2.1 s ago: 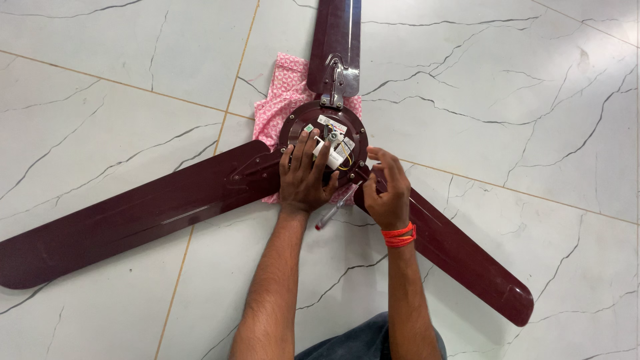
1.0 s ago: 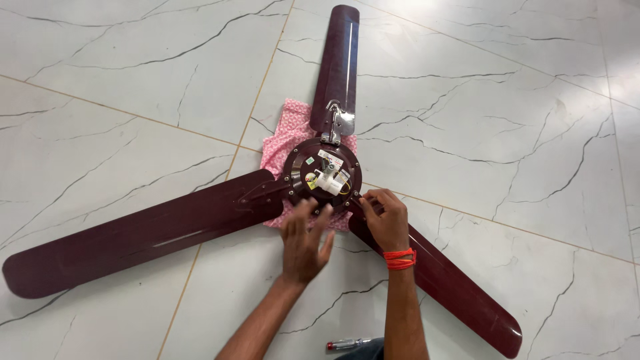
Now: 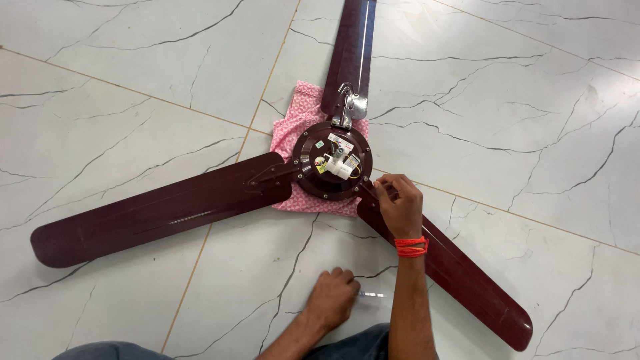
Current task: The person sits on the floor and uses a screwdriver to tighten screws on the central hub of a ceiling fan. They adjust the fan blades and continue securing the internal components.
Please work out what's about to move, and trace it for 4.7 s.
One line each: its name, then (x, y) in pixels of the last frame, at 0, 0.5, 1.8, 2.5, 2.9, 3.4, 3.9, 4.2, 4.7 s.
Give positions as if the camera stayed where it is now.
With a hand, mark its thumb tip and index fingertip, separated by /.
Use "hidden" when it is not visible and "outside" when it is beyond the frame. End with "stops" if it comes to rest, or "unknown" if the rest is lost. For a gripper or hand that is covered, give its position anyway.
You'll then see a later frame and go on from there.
clear screwdriver with red cap: (366, 294) (351, 197) (372, 194) (354, 182) (359, 180) (357, 176) (355, 175) (361, 177) (359, 180)
left hand: (351, 296)/(353, 293) (345, 199)/(343, 185) (326, 224)/(319, 190) (327, 223)/(322, 189) (326, 221)/(320, 188) stops
right hand: (376, 182)/(379, 180) (347, 193)/(343, 197) (374, 196)/(377, 194) (367, 187)/(372, 189) (367, 185)/(374, 181) (364, 184)/(372, 180) (370, 187)/(383, 185) (363, 184)/(372, 179) (363, 186)/(374, 185)

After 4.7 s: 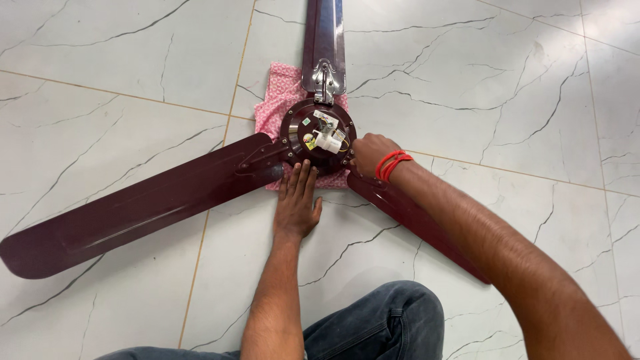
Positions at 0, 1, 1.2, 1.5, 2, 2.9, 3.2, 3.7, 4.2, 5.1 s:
clear screwdriver with red cap: (357, 155) (368, 146) (366, 146) (364, 147) (364, 146) (359, 146) (363, 146) (358, 146) (361, 147) (353, 193)
right hand: (356, 162)/(367, 160) (376, 145)/(382, 148) (375, 145)/(383, 146) (370, 150)/(379, 148) (361, 152)/(378, 147) (369, 150)/(376, 152) (366, 149)/(376, 149) (364, 149)/(371, 150) (360, 149)/(368, 156) (351, 201)/(353, 189)

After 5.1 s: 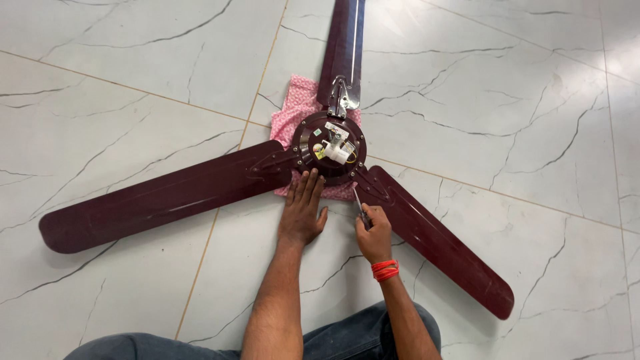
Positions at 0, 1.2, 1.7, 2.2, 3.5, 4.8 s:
maroon three-blade ceiling fan: (329, 148) (329, 148) (329, 148) (329, 148) (336, 141) (332, 131)
clear screwdriver with red cap: (361, 209) (338, 209) (340, 208) (347, 215) (346, 166) (333, 155)
left hand: (326, 209)/(320, 176) (331, 209)/(322, 178) (321, 216)/(321, 178) (332, 234)/(337, 188) (294, 179)/(287, 136) (253, 185)/(249, 143)
right hand: (358, 217)/(361, 206) (338, 212)/(339, 208) (338, 213)/(339, 209) (345, 222)/(347, 209) (347, 172)/(350, 168) (338, 162)/(340, 151)

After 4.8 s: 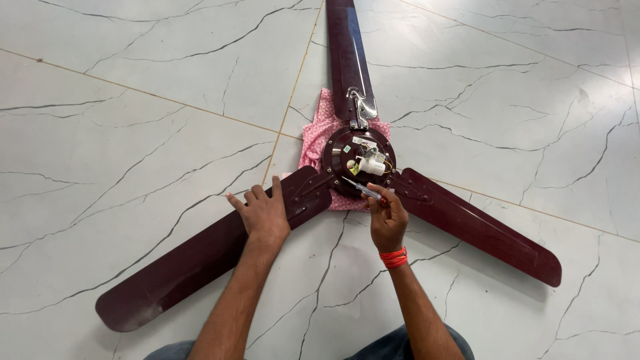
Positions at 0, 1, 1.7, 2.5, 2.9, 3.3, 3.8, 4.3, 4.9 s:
clear screwdriver with red cap: (365, 190) (413, 180) (407, 177) (394, 129) (382, 118) (381, 112) (379, 108) stops
left hand: (275, 222)/(270, 176) (273, 223)/(291, 175) (328, 215)/(322, 185) (328, 211)/(325, 184) stops
right hand: (370, 198)/(373, 186) (423, 190)/(430, 181) (414, 188)/(420, 178) (396, 130)/(402, 120) (384, 118)/(388, 106) (382, 112)/(389, 99) (380, 106)/(383, 88) (380, 107)/(382, 90) (376, 108)/(378, 86)

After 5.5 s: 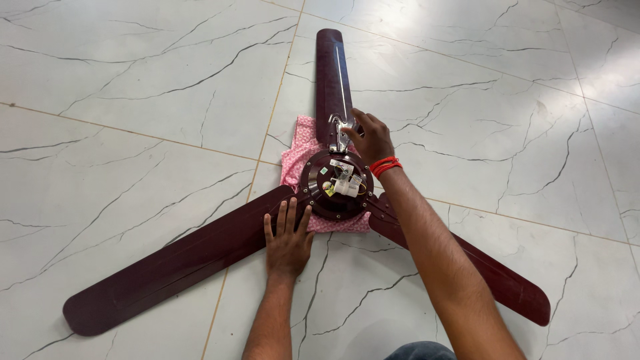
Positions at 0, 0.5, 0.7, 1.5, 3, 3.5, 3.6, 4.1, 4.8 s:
clear screwdriver with red cap: (353, 132) (359, 135) (366, 134) (354, 128) (355, 135) (347, 137) (347, 136) (359, 131) (361, 197)
right hand: (341, 130)/(351, 108) (349, 133)/(361, 123) (358, 135)/(361, 120) (351, 133)/(350, 116) (360, 141)/(371, 142) (357, 140)/(360, 139) (356, 139)/(359, 139) (364, 136)/(374, 143) (359, 208)/(360, 202)

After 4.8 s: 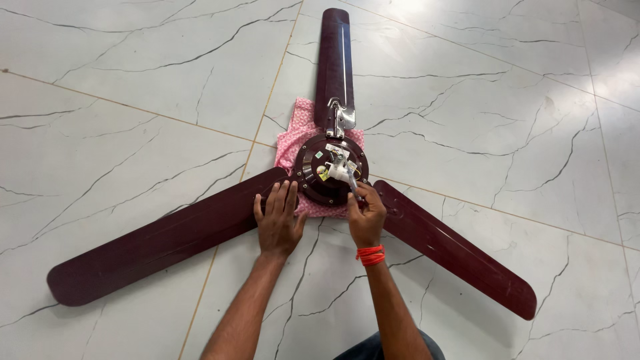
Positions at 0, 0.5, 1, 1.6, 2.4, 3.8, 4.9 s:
clear screwdriver with red cap: (353, 183) (327, 167) (316, 123) (327, 120) (337, 115) (339, 114) (333, 114)
left hand: (309, 211)/(296, 182) (322, 165)/(321, 159) (324, 127)/(322, 124) (331, 124)/(329, 121) (340, 125)/(350, 93) (342, 114)/(353, 103) (341, 120)/(336, 112)
right hand: (351, 194)/(352, 188) (335, 200)/(346, 190) (325, 208)/(341, 198) stops

